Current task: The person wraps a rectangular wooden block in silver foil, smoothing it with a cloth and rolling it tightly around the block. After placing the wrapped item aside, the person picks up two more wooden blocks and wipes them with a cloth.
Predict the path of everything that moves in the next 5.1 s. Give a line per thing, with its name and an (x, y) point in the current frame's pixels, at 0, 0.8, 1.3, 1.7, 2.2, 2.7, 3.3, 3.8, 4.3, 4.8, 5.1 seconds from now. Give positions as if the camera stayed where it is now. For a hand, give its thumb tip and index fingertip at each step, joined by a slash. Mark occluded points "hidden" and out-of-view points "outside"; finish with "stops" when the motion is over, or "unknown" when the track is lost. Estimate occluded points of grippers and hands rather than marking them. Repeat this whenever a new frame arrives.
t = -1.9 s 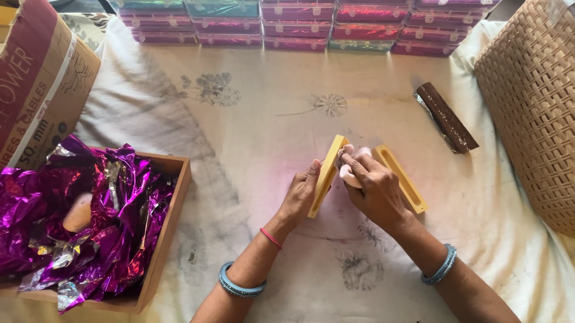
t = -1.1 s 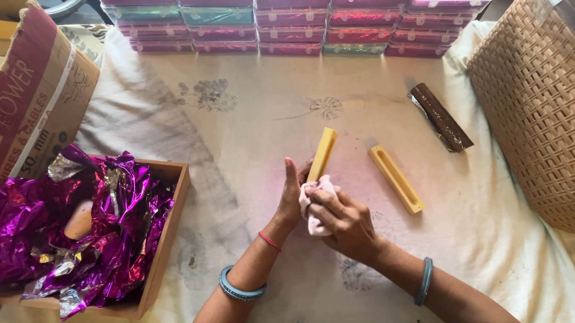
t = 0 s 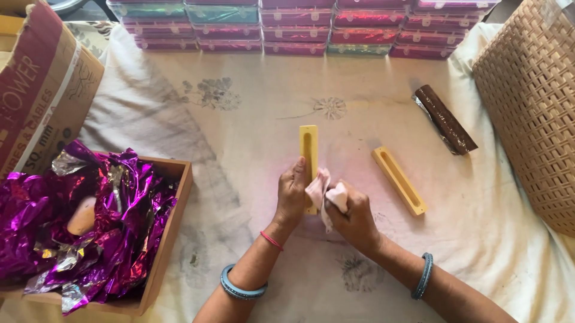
yellow slotted wooden block: (309, 168) (332, 198) (324, 166) (313, 171) (335, 191) (331, 189) (300, 172) (301, 170) (331, 189) (322, 183) (296, 171)
pale pink cloth: (325, 194) (367, 168) (320, 210) (331, 197) (367, 168) (363, 168) (314, 210) (312, 216) (365, 162) (343, 184) (313, 207)
left hand: (302, 161)/(320, 171) (329, 175)/(346, 192) (294, 160)/(326, 155) (303, 160)/(314, 167) (339, 183)/(348, 181) (328, 174)/(342, 189) (286, 160)/(300, 162) (286, 158)/(302, 161) (328, 176)/(340, 184) (321, 173)/(337, 184) (284, 158)/(299, 160)
right hand: (326, 199)/(328, 195) (359, 158)/(359, 153) (310, 212)/(314, 196) (320, 200)/(324, 190) (355, 161)/(361, 153) (351, 163)/(354, 150) (309, 220)/(299, 203) (307, 227)/(298, 213) (351, 160)/(355, 147) (337, 179)/(335, 180) (303, 214)/(308, 187)

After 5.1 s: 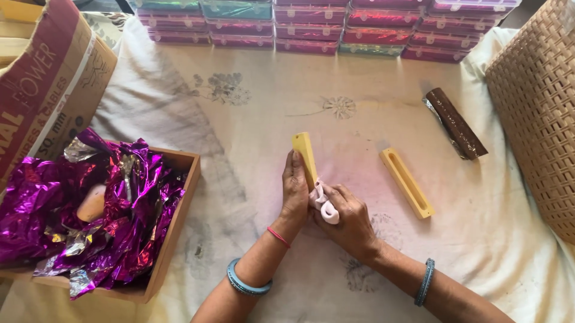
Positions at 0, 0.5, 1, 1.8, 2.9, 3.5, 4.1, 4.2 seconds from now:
yellow slotted wooden block: (307, 168) (328, 191) (329, 195) (314, 176) (331, 197) (333, 203) (309, 180) (308, 179)
pale pink cloth: (323, 204) (370, 168) (364, 178) (331, 205) (356, 186) (370, 171) (328, 208) (329, 208)
left hand: (296, 153)/(311, 157) (325, 165)/(338, 177) (332, 168)/(344, 183) (311, 153)/(325, 159) (332, 168)/(345, 189) (348, 180)/(353, 191) (297, 153)/(306, 164) (294, 152)/(304, 160)
right hand: (312, 211)/(319, 183) (357, 171)/(366, 157) (349, 173)/(352, 170) (315, 210)/(326, 205) (340, 182)/(353, 175) (363, 165)/(362, 165) (316, 211)/(317, 204) (316, 212)/(317, 205)

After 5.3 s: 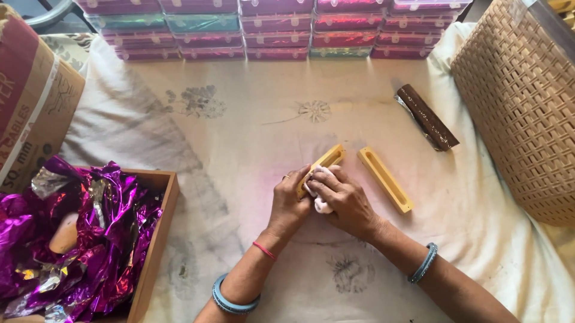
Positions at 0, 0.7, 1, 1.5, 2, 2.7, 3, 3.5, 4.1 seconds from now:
yellow slotted wooden block: (320, 169) (307, 155) (260, 142) stops
yellow slotted wooden block: (385, 179) (388, 177) (388, 176) (319, 181) (310, 188) (313, 176) (300, 163) (306, 164) hidden
pale pink cloth: (321, 188) (349, 162) (390, 154) (337, 168) (333, 162) (333, 177) (303, 216) (300, 212) (333, 167)
left hand: (308, 188)/(311, 165) (311, 177)/(297, 158) (279, 157)/(260, 136) (314, 168)/(318, 149) (312, 170)/(317, 150) (313, 170)/(317, 153) (293, 161)/(297, 144) (274, 155)/(311, 150) (306, 175)/(325, 174)
right hand: (319, 197)/(311, 179) (348, 167)/(350, 156) (388, 160)/(396, 154) (326, 172)/(333, 159) (332, 173)/(324, 152) (326, 180)/(327, 160) (299, 221)/(295, 200) (304, 221)/(292, 203) (335, 167)/(336, 160)

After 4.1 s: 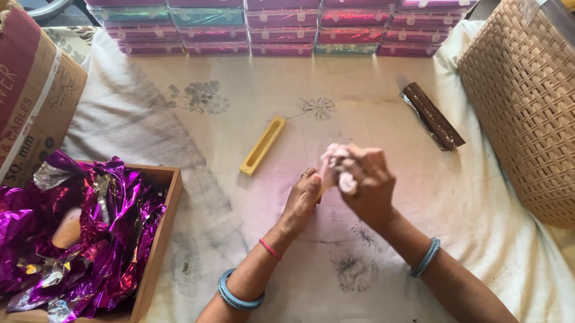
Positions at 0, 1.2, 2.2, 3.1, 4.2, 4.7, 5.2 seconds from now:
yellow slotted wooden block: hidden (326, 164) (295, 159) (333, 195) (315, 164) (336, 185) (308, 169)
pale pink cloth: (338, 168) (329, 196) (312, 207) (362, 160) (312, 201) (362, 161) (319, 183)
left hand: (310, 175)/(329, 174) (313, 170)/(324, 172) (282, 156)/(298, 164) (345, 204)/(345, 175) (287, 165)/(316, 157) (332, 186)/(343, 174) (300, 162)/(317, 160)
right hand: (340, 168)/(341, 161) (312, 198)/(321, 181) (301, 212)/(312, 202) (358, 150)/(354, 152) (303, 213)/(308, 168) (359, 151)/(361, 144) (308, 198)/(311, 160)

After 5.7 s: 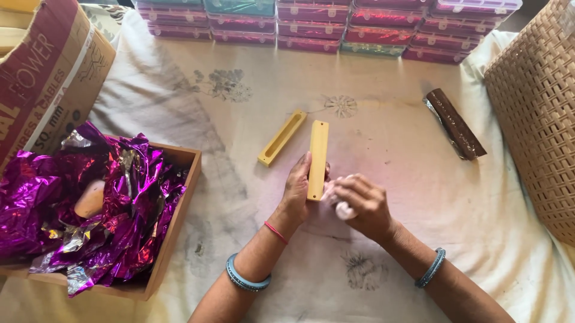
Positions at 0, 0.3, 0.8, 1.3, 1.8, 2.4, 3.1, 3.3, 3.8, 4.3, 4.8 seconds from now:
yellow slotted wooden block: (317, 161) (336, 175) (343, 184) (316, 162) (318, 165) (336, 180) (341, 185) (339, 183) (337, 180) (320, 167) (323, 166)
pale pink cloth: (341, 198) (342, 183) (377, 161) (318, 202) (326, 207) (360, 177) (368, 167) (365, 173) (359, 171) (332, 205) (322, 217)
left hand: (306, 153)/(320, 160) (326, 163)/(339, 163) (339, 173)/(352, 179) (304, 156)/(316, 162) (305, 156)/(314, 164) (340, 173)/(347, 169) (341, 175)/(352, 189) (339, 172)/(351, 184) (335, 169)/(347, 181) (318, 159)/(329, 169) (311, 154)/(326, 168)
right hand: (331, 199)/(332, 192) (334, 187)/(336, 171) (369, 154)/(366, 149) (314, 214)/(309, 188) (313, 223)/(306, 214) (347, 180)/(350, 169) (358, 165)/(365, 145) (352, 176)/(365, 148) (347, 175)/(351, 156) (322, 208)/(321, 193) (320, 223)/(314, 210)

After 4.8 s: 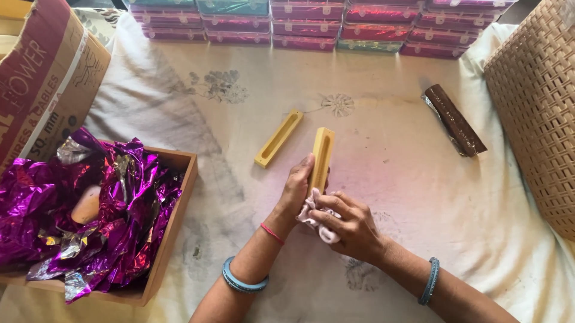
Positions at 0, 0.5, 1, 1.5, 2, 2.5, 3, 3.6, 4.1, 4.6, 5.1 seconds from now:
yellow slotted wooden block: (320, 165) (334, 186) (318, 170) (313, 169) (316, 168) (332, 196) (327, 186) (327, 184) (333, 202) (343, 191) (344, 190)
pale pink cloth: (319, 216) (361, 164) (320, 225) (315, 215) (317, 213) (367, 168) (345, 183) (325, 204) (367, 170) (378, 169) (373, 179)
left hand: (307, 153)/(323, 167) (334, 170)/(348, 177) (309, 156)/(324, 165) (298, 154)/(313, 160) (305, 156)/(318, 164) (340, 178)/(352, 186) (326, 166)/(335, 179) (319, 165)/(332, 172) (333, 171)/(350, 183) (341, 182)/(352, 186) (342, 180)/(354, 178)
right hand: (317, 223)/(311, 210) (350, 166)/(355, 161) (318, 229)/(311, 222) (315, 222)/(303, 209) (311, 218)/(307, 210) (364, 161)/(361, 160) (340, 182)/(339, 183) (322, 206)/(326, 194) (364, 163)/(360, 169) (382, 154)/(374, 150) (378, 164)/(367, 157)

